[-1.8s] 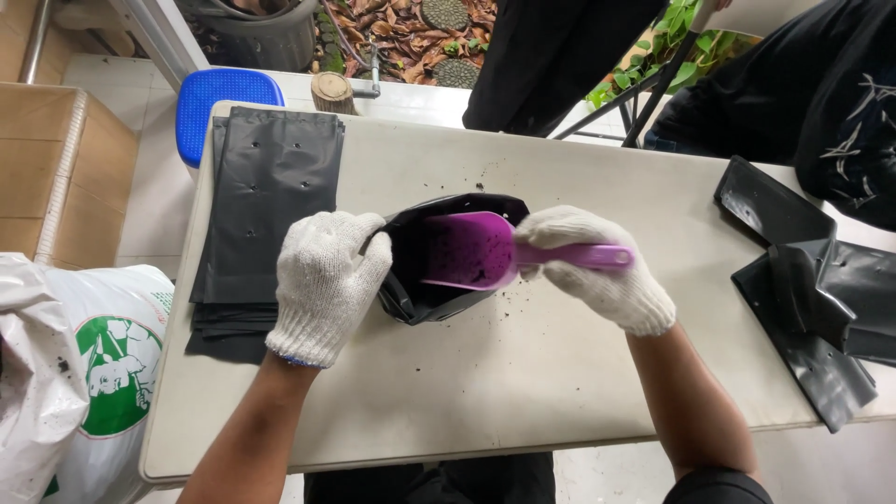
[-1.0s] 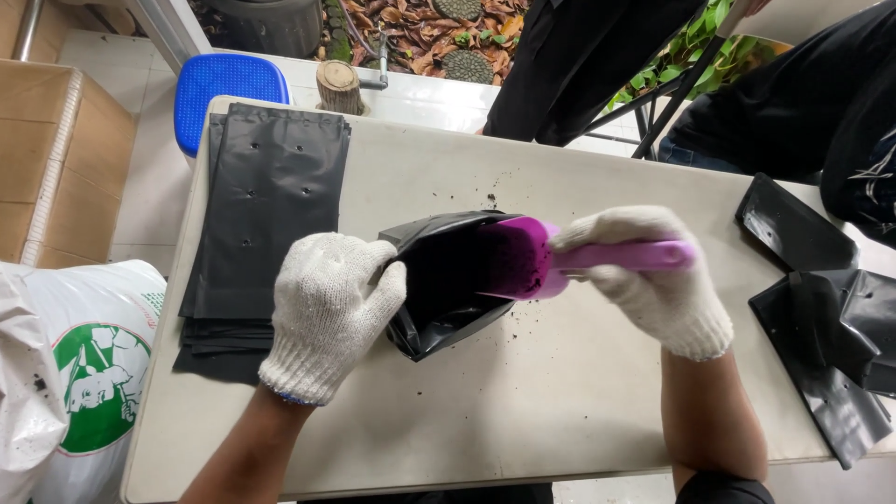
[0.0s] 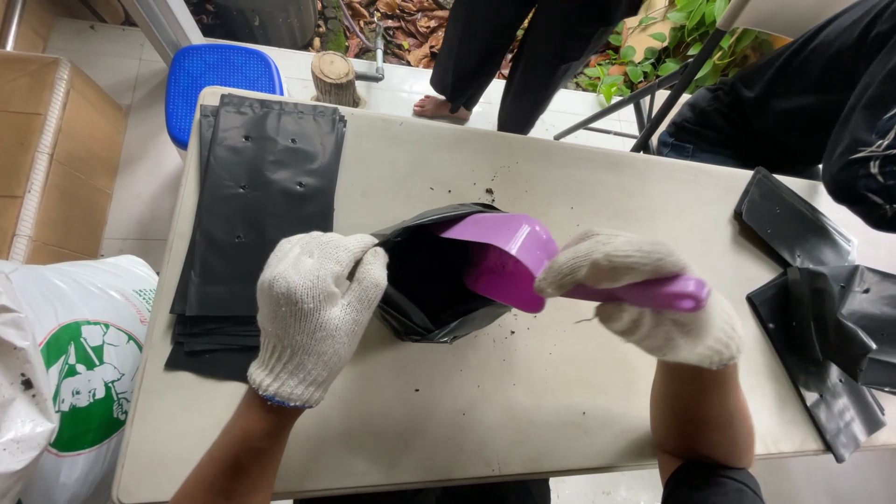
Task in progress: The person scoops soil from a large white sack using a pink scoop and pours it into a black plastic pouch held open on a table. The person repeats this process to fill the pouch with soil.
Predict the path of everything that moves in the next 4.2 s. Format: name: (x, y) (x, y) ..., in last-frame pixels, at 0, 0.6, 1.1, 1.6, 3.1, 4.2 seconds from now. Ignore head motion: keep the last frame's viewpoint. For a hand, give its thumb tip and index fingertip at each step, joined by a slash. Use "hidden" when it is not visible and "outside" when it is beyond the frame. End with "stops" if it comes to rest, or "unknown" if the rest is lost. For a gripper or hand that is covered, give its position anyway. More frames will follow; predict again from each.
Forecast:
pink plastic scoop: (532, 266) (502, 259) (528, 258) (527, 261) (515, 260) (502, 304)
open black plastic pouch: (441, 274) (440, 280) (441, 276) (447, 277) (462, 264) (441, 292)
left hand: (385, 247)/(377, 250) (386, 247)/(378, 257) (377, 245)/(370, 250) (386, 252)/(379, 253) (398, 253)/(387, 253) (390, 244)/(397, 225)
right hand: (574, 318)/(555, 293) (561, 289)/(523, 256) (574, 270)/(560, 229) (539, 290)/(527, 274) (557, 304)/(538, 293) (547, 354)/(567, 366)

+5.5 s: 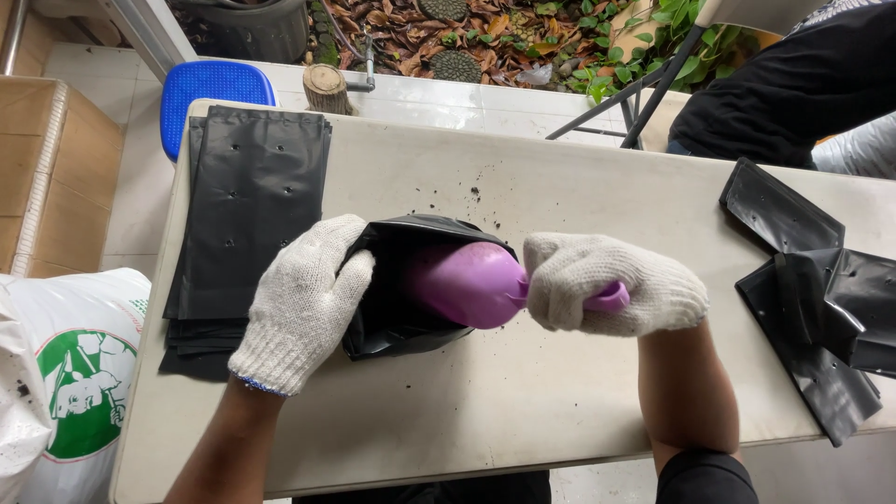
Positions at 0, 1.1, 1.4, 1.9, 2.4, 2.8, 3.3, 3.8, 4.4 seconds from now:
pink plastic scoop: (493, 287) (465, 271) (496, 281) (473, 287) (464, 285) (468, 289) (472, 291) (495, 286) (463, 300)
open black plastic pouch: (417, 287) (418, 290) (426, 295) stops
left hand: (368, 247)/(374, 230) (383, 258)/(378, 245) stops
right hand: (543, 326)/(563, 333) (516, 291)/(497, 244) (530, 274)/(514, 236) (527, 236)/(502, 256) (519, 238)/(509, 243) (521, 252)/(511, 256) (521, 264)/(513, 276) (516, 312)/(537, 288) (486, 318)/(492, 294)

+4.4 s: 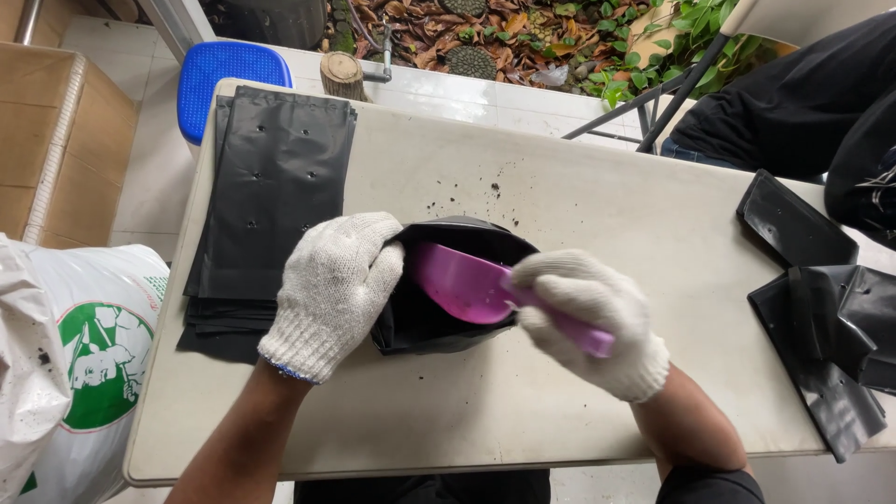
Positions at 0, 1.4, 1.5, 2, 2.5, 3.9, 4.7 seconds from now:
pink plastic scoop: (493, 290) (511, 273) (523, 276) (499, 287) (499, 275) (491, 278) (466, 298)
right hand: (514, 309)/(523, 286) (532, 277)/(533, 282) (531, 291)/(548, 270) (501, 327)/(509, 360) (511, 307)/(529, 258) (507, 294)/(497, 248) (486, 319)/(467, 285)

